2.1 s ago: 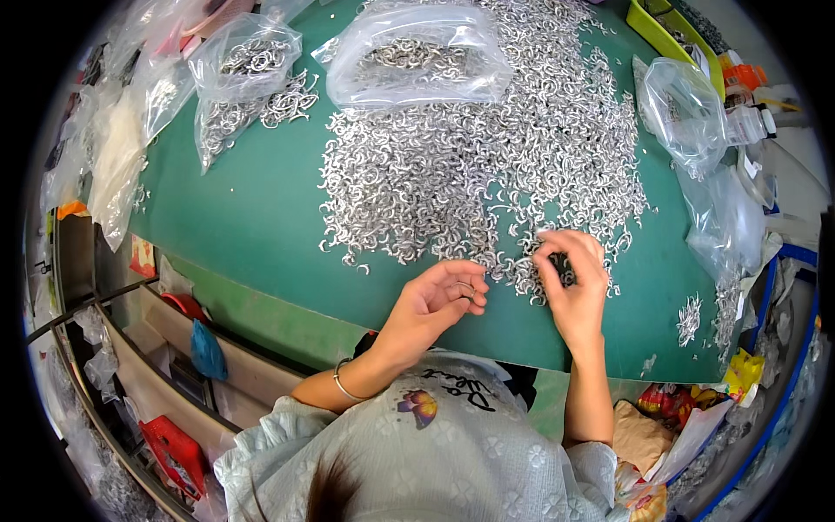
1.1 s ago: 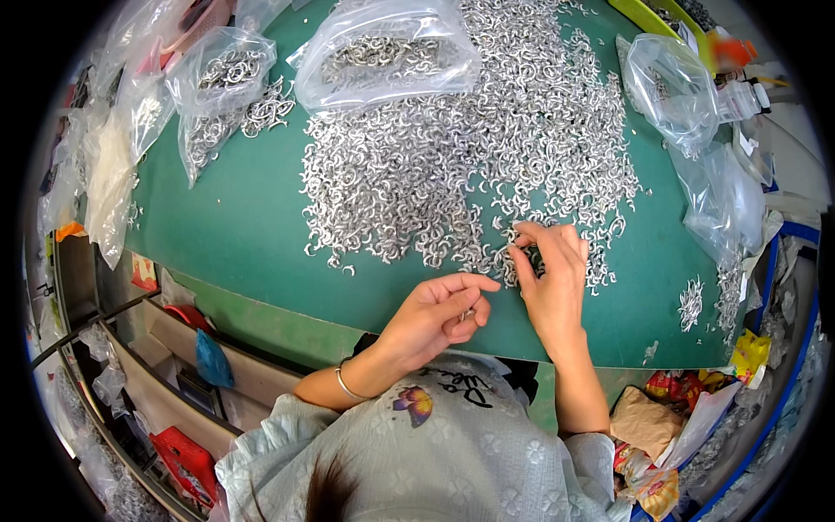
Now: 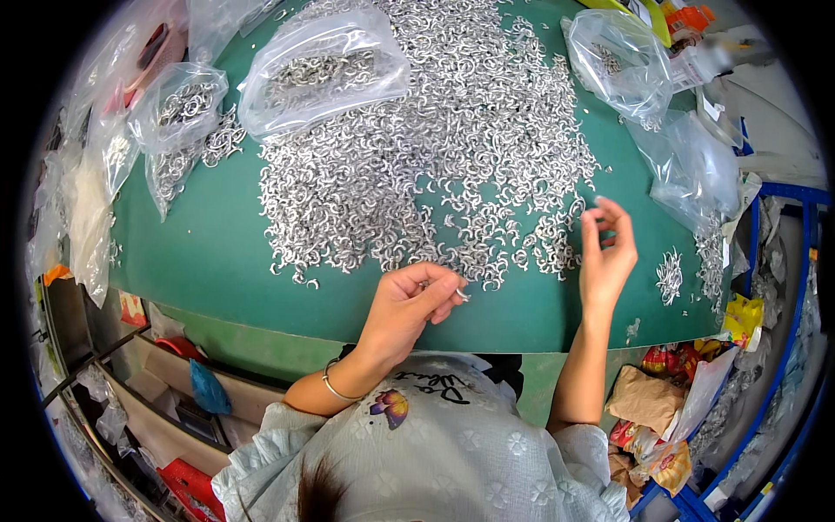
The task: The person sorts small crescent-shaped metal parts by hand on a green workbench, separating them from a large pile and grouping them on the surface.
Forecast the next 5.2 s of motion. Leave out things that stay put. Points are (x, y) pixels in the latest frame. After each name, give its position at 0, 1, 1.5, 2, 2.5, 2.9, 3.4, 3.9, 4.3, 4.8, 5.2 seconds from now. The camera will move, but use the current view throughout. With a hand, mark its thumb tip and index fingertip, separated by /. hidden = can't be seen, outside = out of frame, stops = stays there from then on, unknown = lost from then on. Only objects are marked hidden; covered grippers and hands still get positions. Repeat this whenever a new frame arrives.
bunch of long curved metal parts: (457, 292) (474, 298) (482, 301) (466, 304) (468, 306) (450, 284) (340, 240) (274, 228) (239, 222) (213, 237) (215, 243)
left hand: (448, 279)/(458, 287) (470, 278)/(487, 261) (477, 284)/(500, 273) (469, 277)/(497, 279) (480, 278)/(500, 264) (483, 275)/(487, 249) (377, 215)/(388, 218) (207, 98)/(213, 90) (242, 221)/(245, 197) (255, 228)/(249, 204) (317, 215)/(310, 204)
right hand: (584, 218)/(597, 203) (543, 254)/(554, 226) (581, 226)/(590, 206) (544, 199)/(556, 163) (559, 218)/(565, 202) (534, 234)/(537, 217) (488, 245)/(488, 220) (473, 258)/(470, 239) (480, 256)/(477, 238) (385, 232)/(383, 209) (389, 190)/(387, 182)

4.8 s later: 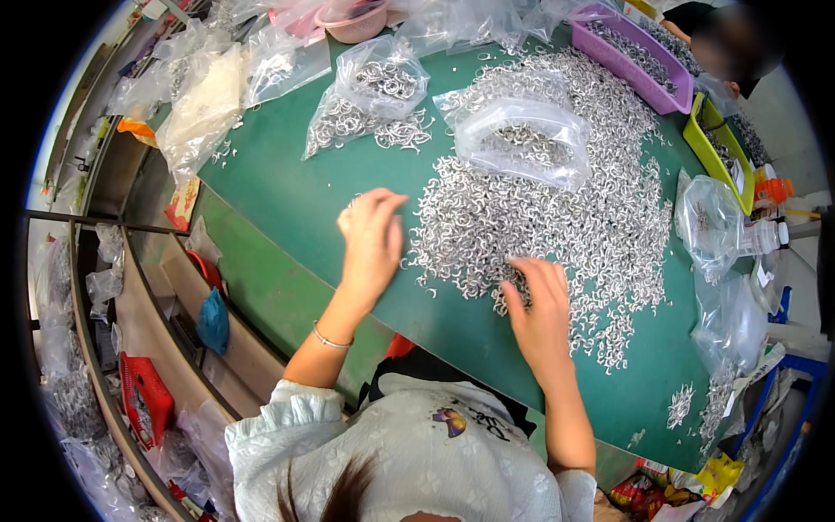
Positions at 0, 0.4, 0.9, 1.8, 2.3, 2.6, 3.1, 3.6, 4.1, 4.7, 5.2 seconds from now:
long curved metal part: hidden hidden hidden hidden hidden hidden (471, 238) (491, 262) (396, 246) (383, 246) hidden
long curved metal part: hidden hidden hidden hidden hidden hidden (524, 250) (510, 269) (462, 252) (385, 215) hidden
left hand: (393, 220)/(403, 199) (454, 241)/(456, 229) (461, 244)/(465, 221) (454, 257)/(455, 241) (450, 272)/(459, 255) (454, 263)/(458, 255) (462, 245)/(470, 226) (476, 265)/(496, 250) (389, 249)/(399, 237) (374, 253)/(377, 231) (375, 240)/(367, 208)
right hand: (507, 282)/(516, 264) (523, 252)/(525, 245) (494, 226)/(486, 206) (539, 238)/(540, 222) (528, 227)/(521, 214) (536, 230)/(535, 218) (530, 257)/(531, 243) (515, 277)/(515, 259) (461, 260)/(461, 246) (395, 239)/(390, 220) (522, 291)/(524, 284)

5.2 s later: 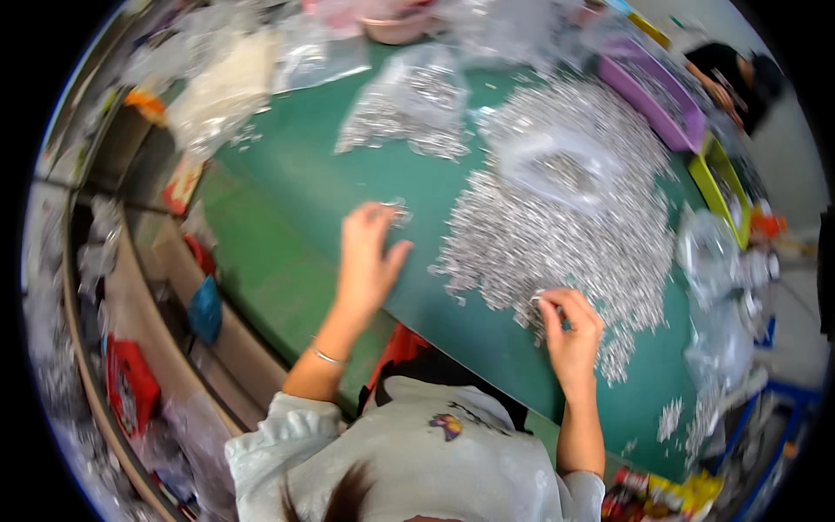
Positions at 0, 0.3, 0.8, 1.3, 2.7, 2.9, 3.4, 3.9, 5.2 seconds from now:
bunch of long curved metal parts: (395, 213) (398, 200) (416, 152) (430, 169) stops
left hand: (402, 247)/(397, 214) (388, 205)/(405, 182) (416, 159)/(420, 131) (517, 282)/(528, 240) (519, 328)/(548, 319) (523, 341)/(554, 328) (511, 379)/(534, 363) (522, 394)/(552, 380) (512, 405)/(540, 390)
right hand: (543, 304)/(546, 297) (661, 390)/(664, 389) (629, 364)/(648, 351) (566, 359)/(583, 336) (573, 369)/(589, 349) (571, 377)/(587, 358) (543, 397)/(558, 372) (557, 391)/(575, 369) (561, 392)/(576, 368)

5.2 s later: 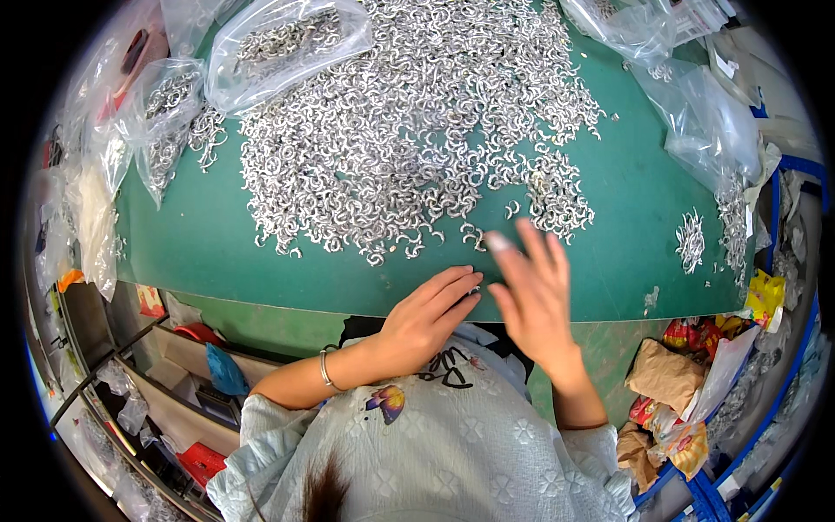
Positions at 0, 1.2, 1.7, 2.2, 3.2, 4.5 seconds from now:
left hand: (449, 322)/(472, 291) (452, 310)/(467, 292) (463, 288)/(482, 269) (503, 252)/(555, 225) (516, 234)/(559, 212) (440, 292)/(463, 270)
right hand: (502, 280)/(500, 243) (506, 282)/(512, 248) (552, 296)/(558, 268) (592, 272)/(607, 249) (580, 270)/(597, 248) (565, 280)/(577, 249)

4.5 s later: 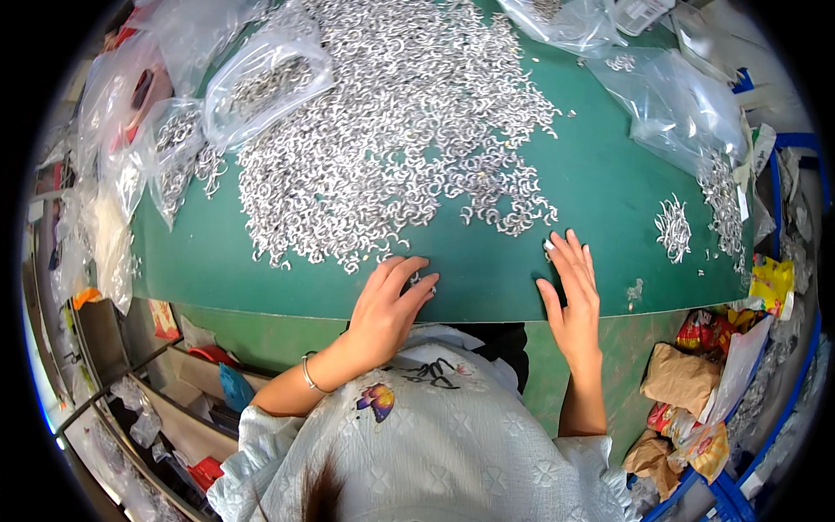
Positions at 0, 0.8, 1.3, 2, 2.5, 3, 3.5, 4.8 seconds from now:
small bunch of crescent metal parts: (420, 281) (221, 252) stops
left hand: (418, 297)/(435, 274) (429, 307)/(464, 319) (442, 306)/(461, 314) (218, 274)/(232, 267) (221, 243)/(224, 231) (351, 262)/(369, 235) (431, 297)/(454, 268) (420, 319)/(437, 295)
right hand: (541, 280)/(548, 247) (456, 334)/(439, 306) (419, 321)/(418, 265) (575, 264)/(608, 223) (479, 289)/(489, 229) (473, 314)/(487, 251) (496, 290)/(517, 237) (464, 313)/(477, 246)

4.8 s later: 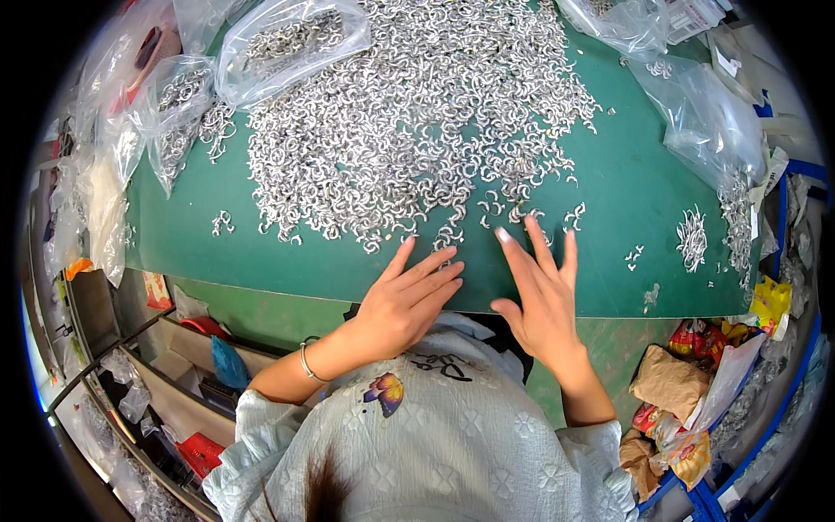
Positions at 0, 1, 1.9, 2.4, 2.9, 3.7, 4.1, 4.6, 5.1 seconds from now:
few small crescent metal parts: hidden hidden hidden hidden hidden hidden (513, 264) (503, 273) (492, 275)
left hand: (436, 306)/(457, 283) (455, 277)/(475, 255) (502, 268)/(525, 241) (500, 268)/(526, 241) (531, 288)/(562, 261) (492, 308)/(519, 282) (468, 304)/(494, 280) (470, 299)/(499, 276) (481, 281)/(492, 264)
right hand: (484, 303)/(505, 235) (503, 333)/(521, 279) (519, 301)/(550, 247) (534, 317)/(568, 265) (565, 258)/(585, 210) (529, 289)/(556, 232) (501, 328)/(521, 268) (503, 332)/(519, 279) (485, 339)/(498, 287)

